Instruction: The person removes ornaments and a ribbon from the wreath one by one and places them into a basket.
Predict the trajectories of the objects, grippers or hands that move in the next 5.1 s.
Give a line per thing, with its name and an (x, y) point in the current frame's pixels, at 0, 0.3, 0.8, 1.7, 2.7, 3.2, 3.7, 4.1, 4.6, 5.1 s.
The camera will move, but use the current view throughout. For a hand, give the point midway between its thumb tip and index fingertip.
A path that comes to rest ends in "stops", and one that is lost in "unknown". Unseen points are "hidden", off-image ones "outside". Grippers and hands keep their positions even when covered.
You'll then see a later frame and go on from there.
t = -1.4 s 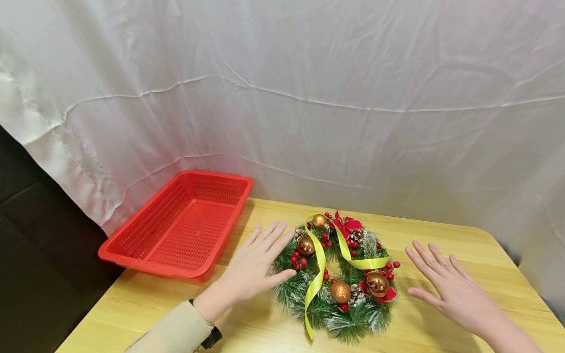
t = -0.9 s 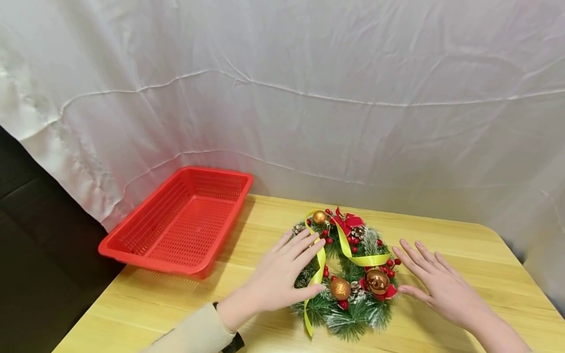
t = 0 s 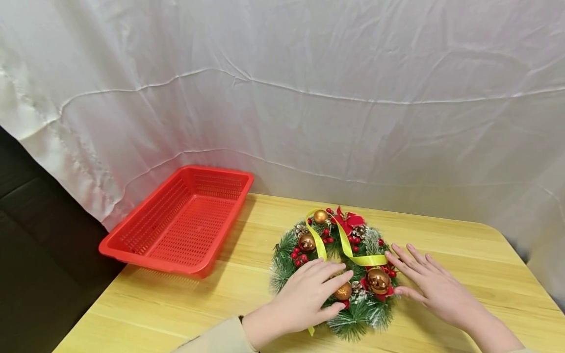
gold glitter ball ornament: (343, 290) (344, 290) (344, 290) (338, 277) (305, 250) (279, 240) (252, 232) (234, 230) (209, 218) (200, 222)
left hand: (351, 288) (349, 289) (348, 289) (344, 275) (311, 250) (284, 238) (257, 232) (239, 229) (214, 220) (205, 222)

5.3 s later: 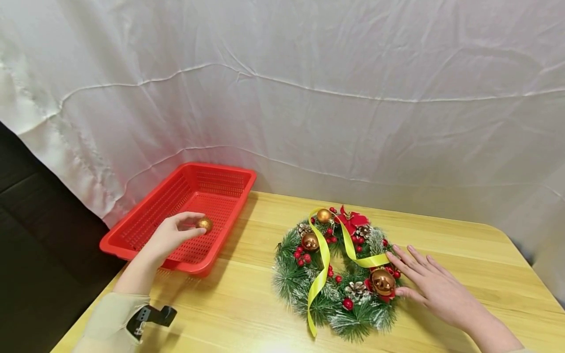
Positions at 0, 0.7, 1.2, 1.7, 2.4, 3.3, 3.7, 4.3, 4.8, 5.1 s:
gold glitter ball ornament: (205, 226) (196, 250) stops
left hand: (207, 222) (213, 221) (255, 224) (298, 238) (312, 236) (318, 246) (317, 245) (314, 240) (309, 236) (303, 232)

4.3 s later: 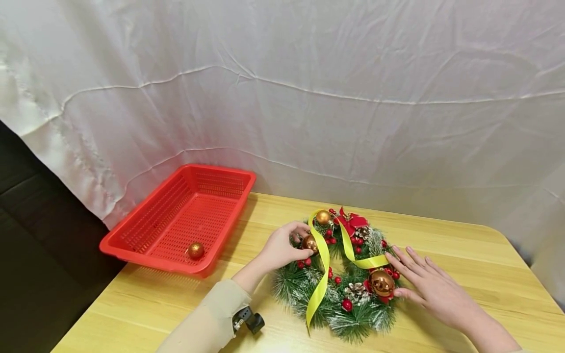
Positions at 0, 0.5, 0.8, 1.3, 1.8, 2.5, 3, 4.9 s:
shiny bronze ball ornament: (310, 244) (307, 241) (302, 236) (290, 230) (274, 224) (247, 219) (226, 214) (189, 261)
left hand: (313, 241) (308, 237) (303, 233) (291, 227) (274, 221) (247, 217) (225, 211) (227, 219)

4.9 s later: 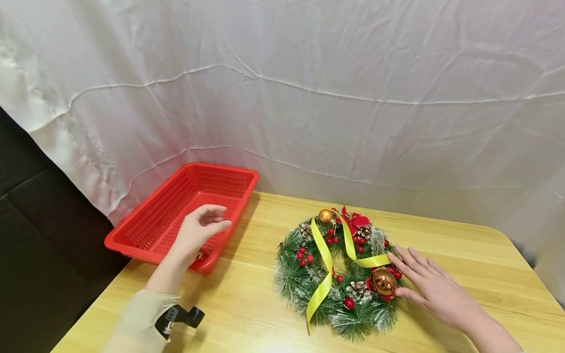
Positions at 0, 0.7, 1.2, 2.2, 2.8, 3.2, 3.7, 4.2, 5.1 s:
shiny bronze ball ornament: (383, 281) (383, 281) (383, 281) (385, 283) (385, 285) (388, 281) (379, 265) (334, 236) (259, 211)
left hand: (230, 217) (300, 232) (356, 258) (395, 285) (391, 286) (393, 282) (384, 265) (340, 237) (262, 209)

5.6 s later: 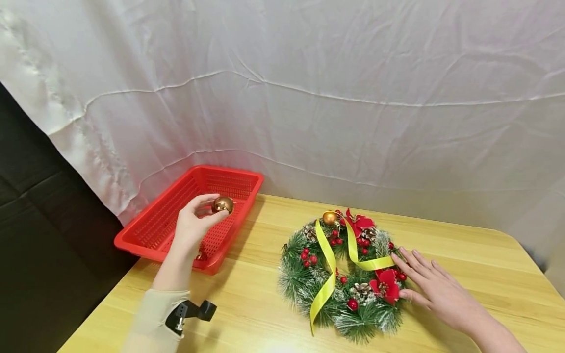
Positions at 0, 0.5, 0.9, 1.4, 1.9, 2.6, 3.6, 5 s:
shiny bronze ball ornament: (223, 206) (205, 219) (212, 243) stops
yellow satin ribbon: (330, 257) (330, 257) (330, 257) (330, 257) (330, 257) (330, 257) (328, 254) (324, 236)
left hand: (225, 204) (206, 214) (202, 216) (218, 213) (272, 209) (321, 219) (322, 222) (305, 188)

